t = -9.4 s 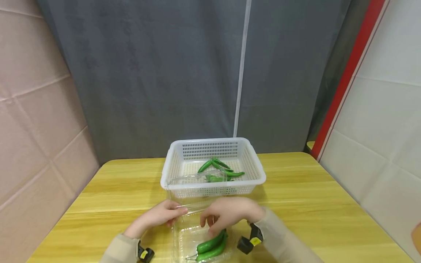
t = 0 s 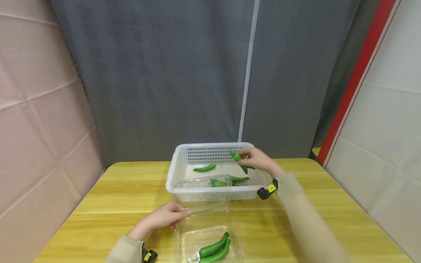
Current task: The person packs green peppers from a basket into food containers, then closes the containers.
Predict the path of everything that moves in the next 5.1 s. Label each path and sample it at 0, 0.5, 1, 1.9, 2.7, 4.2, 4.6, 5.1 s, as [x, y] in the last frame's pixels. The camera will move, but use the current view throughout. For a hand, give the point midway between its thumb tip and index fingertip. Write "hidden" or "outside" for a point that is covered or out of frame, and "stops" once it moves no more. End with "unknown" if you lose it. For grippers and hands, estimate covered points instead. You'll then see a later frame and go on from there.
pair of green peppers: [239, 160] [242, 162] [245, 164] [242, 165] [219, 198] [207, 232] [207, 234] [209, 239]
right hand: [237, 161] [241, 164] [244, 166] [243, 169] [217, 203] [210, 237] [211, 239] [211, 244]

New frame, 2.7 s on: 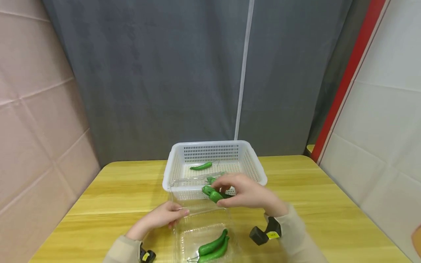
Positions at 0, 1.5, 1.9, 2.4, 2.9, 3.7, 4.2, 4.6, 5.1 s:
pair of green peppers: [216, 195] [204, 230] [204, 231] [206, 236] [206, 238] [205, 238] [205, 237] stops
right hand: [214, 200] [207, 234] [209, 236] [209, 241] [208, 242] [208, 243] [208, 241] [207, 240] [208, 233]

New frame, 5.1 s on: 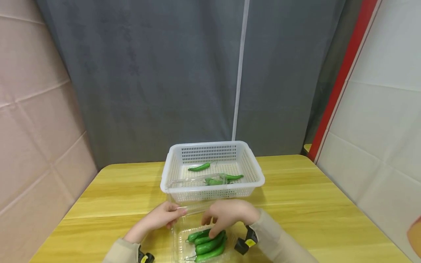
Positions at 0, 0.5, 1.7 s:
right hand: [207, 234] [220, 211] [226, 163]

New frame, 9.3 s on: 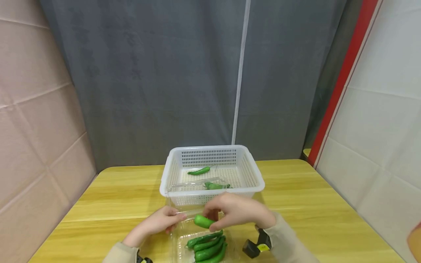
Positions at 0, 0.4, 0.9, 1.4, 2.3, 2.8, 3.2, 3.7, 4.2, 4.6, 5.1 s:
single green pepper: [206, 222] [205, 235] [206, 239] [207, 242] [207, 243] [207, 244] stops
right hand: [207, 230] [207, 240] [208, 243] [210, 245] [211, 246] [210, 247] [211, 247] [211, 247] [211, 247] [211, 244] [223, 224]

